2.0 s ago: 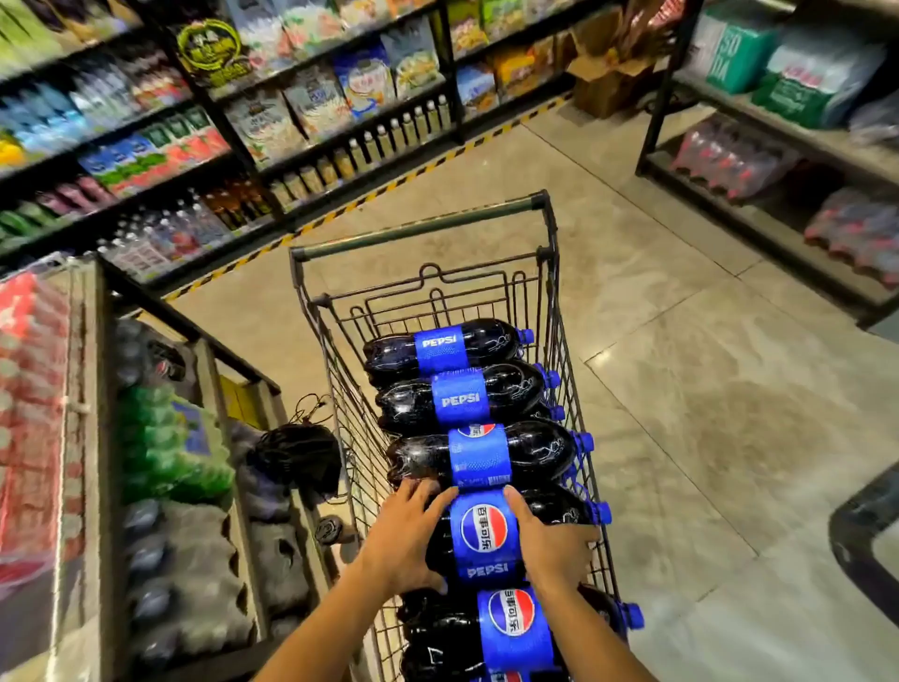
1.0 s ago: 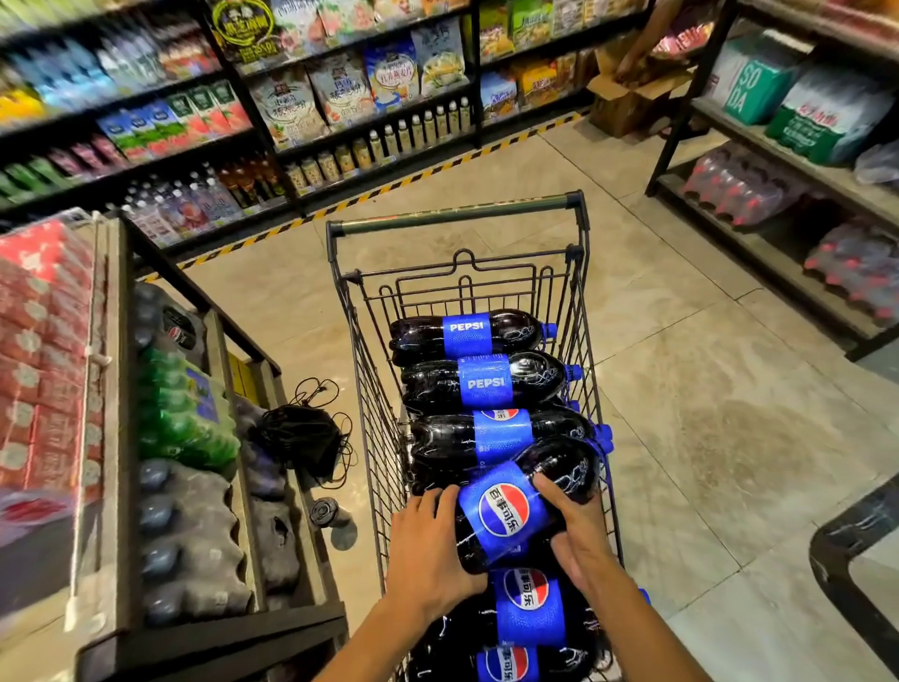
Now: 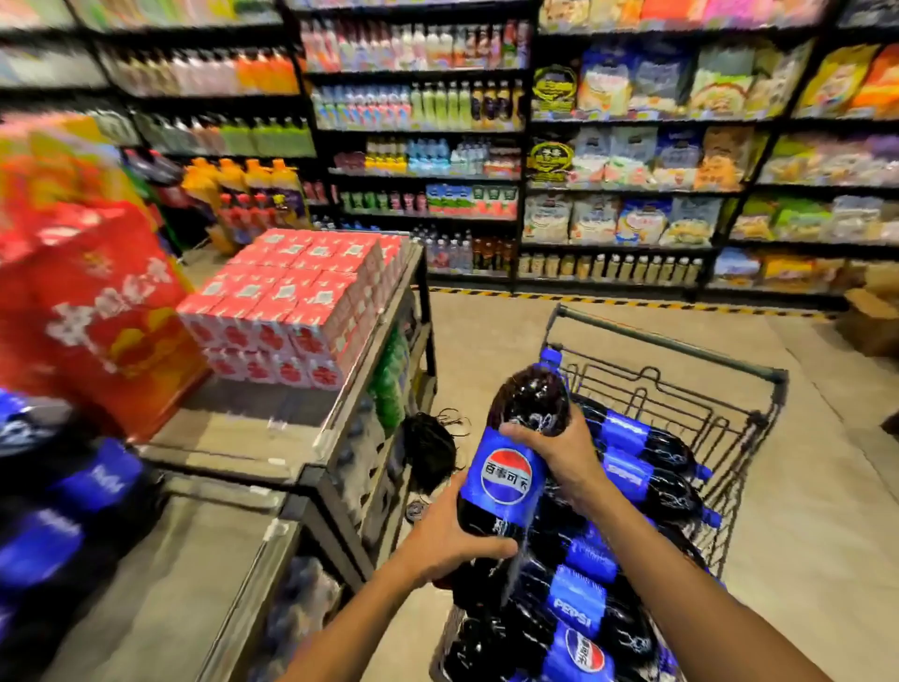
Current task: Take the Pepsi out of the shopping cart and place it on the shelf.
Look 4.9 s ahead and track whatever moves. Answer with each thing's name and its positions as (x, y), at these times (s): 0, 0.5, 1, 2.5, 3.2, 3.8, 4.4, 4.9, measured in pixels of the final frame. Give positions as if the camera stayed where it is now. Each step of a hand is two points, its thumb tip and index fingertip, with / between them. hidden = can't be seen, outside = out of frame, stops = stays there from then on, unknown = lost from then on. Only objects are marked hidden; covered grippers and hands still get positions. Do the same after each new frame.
large Pepsi bottle with blue label: (508, 475) (359, 567) outside hidden hidden hidden hidden hidden
left hand: (514, 552)/(489, 482) (403, 665)/(341, 596) outside unknown
right hand: (500, 439)/(523, 409) (314, 536)/(341, 472) outside unknown

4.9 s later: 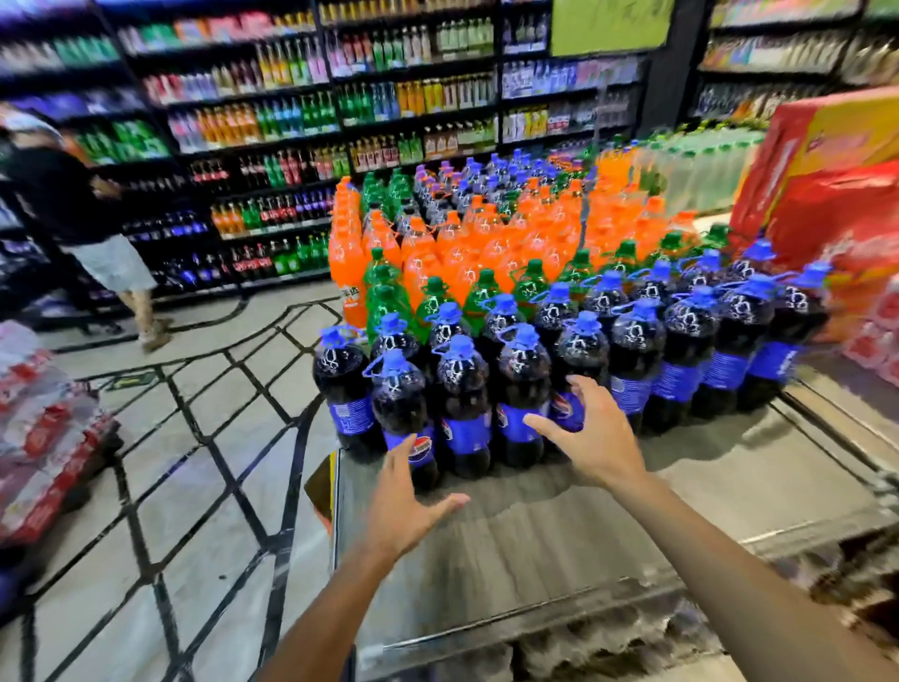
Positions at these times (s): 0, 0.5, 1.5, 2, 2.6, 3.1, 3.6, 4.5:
left hand: (471, 494)/(417, 435) (841, 563)/(734, 452) outside outside outside outside outside outside
right hand: (524, 420)/(565, 384) outside outside outside outside outside unknown

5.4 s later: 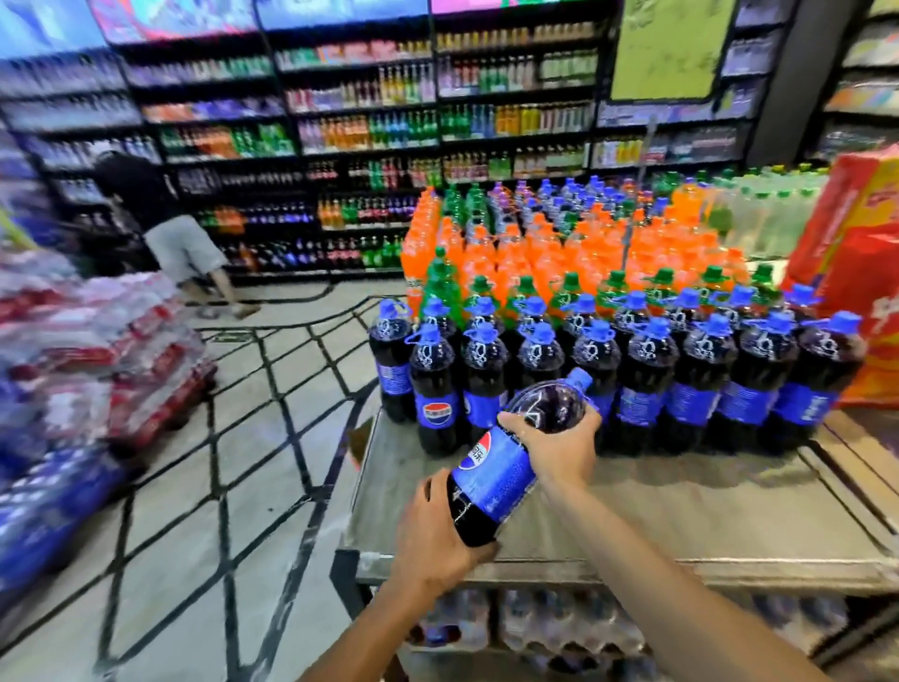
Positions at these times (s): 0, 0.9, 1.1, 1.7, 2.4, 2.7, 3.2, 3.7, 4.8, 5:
large Pepsi bottle with blue label: (506, 464) (360, 363) (370, 359) (380, 372) (382, 376) (384, 382) (382, 386) (380, 383) hidden hidden
left hand: (501, 547)/(460, 475) (379, 427)/(354, 399) (393, 420)/(368, 393) (406, 421)/(382, 396) (402, 419)/(382, 401) (405, 427)/(382, 406) (400, 436)/(374, 406) (404, 454)/(377, 410) outside outside
right hand: (496, 411)/(570, 404) (325, 353)/(384, 313) (336, 348)/(394, 306) (351, 379)/(399, 345) (359, 391)/(413, 352) (360, 392)/(413, 354) (374, 387)/(407, 354) (412, 400)/(473, 386) outside unknown

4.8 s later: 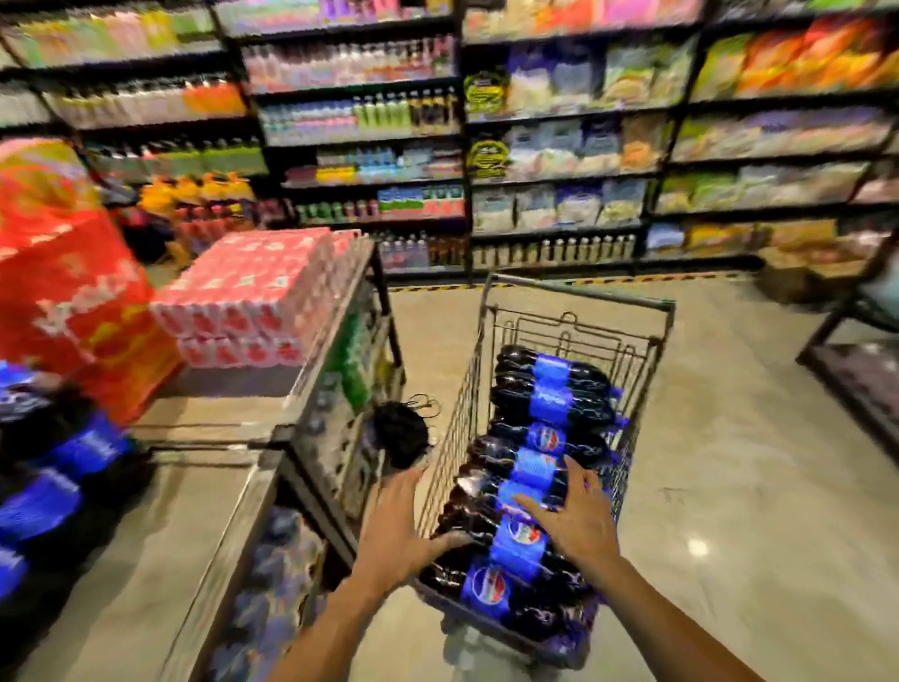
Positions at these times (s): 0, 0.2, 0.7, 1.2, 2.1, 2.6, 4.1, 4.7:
large Pepsi bottle with blue label: (551, 405) (551, 405) (551, 405) (550, 400) (551, 419) (536, 400) (139, 438) (141, 421)
left hand: (472, 535)/(427, 474) (498, 488)/(464, 440) (539, 429)/(508, 386) (531, 402)/(525, 359) (528, 426)/(518, 393) (535, 444)/(503, 383) (168, 488)/(94, 464) (182, 455)/(114, 452)
right hand: (514, 490)/(565, 463) (538, 463)/(593, 451) (565, 417)/(610, 421) (571, 389)/(613, 424) (560, 385)/(600, 425) (541, 357)/(574, 372) (59, 414)/(127, 363) (71, 412)/(103, 354)

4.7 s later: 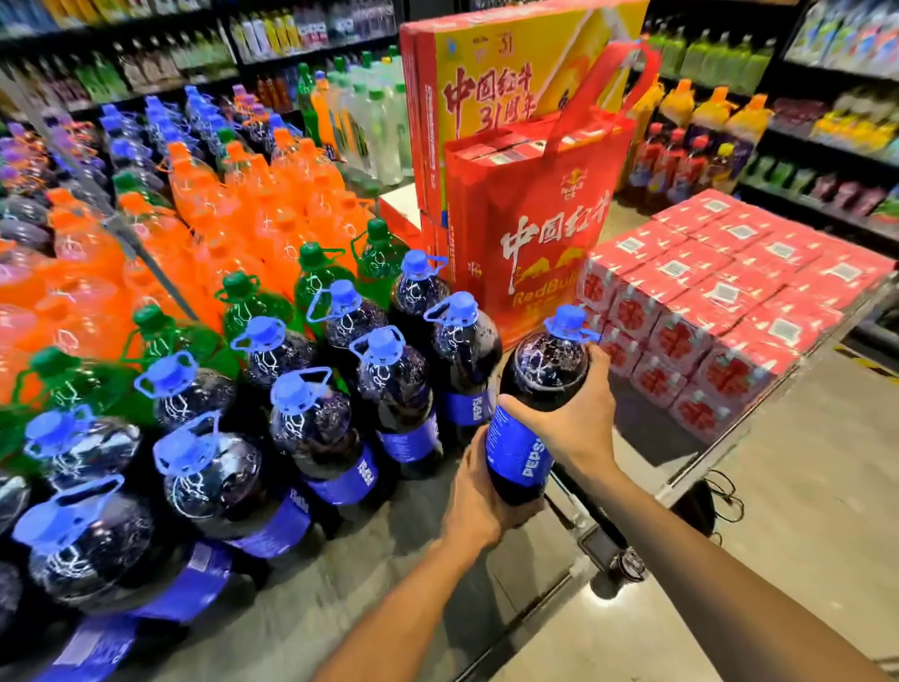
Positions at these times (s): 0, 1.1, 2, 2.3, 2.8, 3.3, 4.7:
large Pepsi bottle with blue label: (531, 419) (511, 416) (508, 422) (514, 432) stops
left hand: (548, 503)/(490, 427) (515, 487)/(480, 443) (523, 512)/(471, 455) (493, 563)/(438, 468) outside/(567, 620) outside outside
right hand: (502, 399)/(566, 345) (468, 445)/(534, 369) (470, 457)/(548, 369) (500, 499)/(598, 421) outside unknown

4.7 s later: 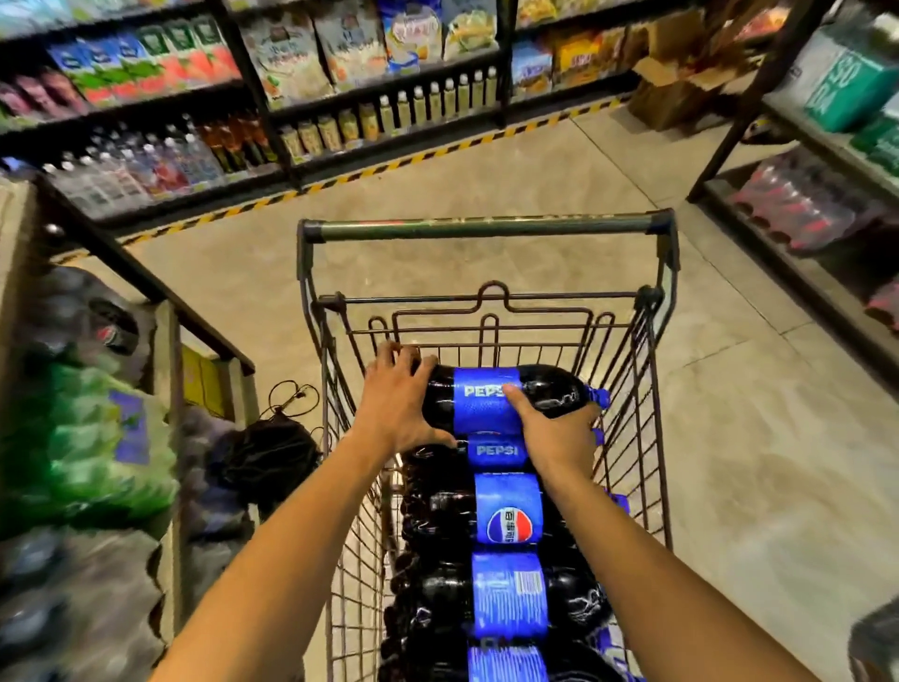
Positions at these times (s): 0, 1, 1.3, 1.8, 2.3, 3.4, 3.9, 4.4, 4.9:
large Pepsi bottle with blue label: (489, 401) (511, 458) (554, 478) outside hidden hidden hidden hidden hidden
left hand: (460, 442)/(432, 355) (510, 525)/(444, 442) (569, 574)/(460, 485) outside unknown
right hand: (507, 384)/(592, 406) (521, 396)/(581, 426) (557, 394)/(639, 394) outside/(654, 508) unknown

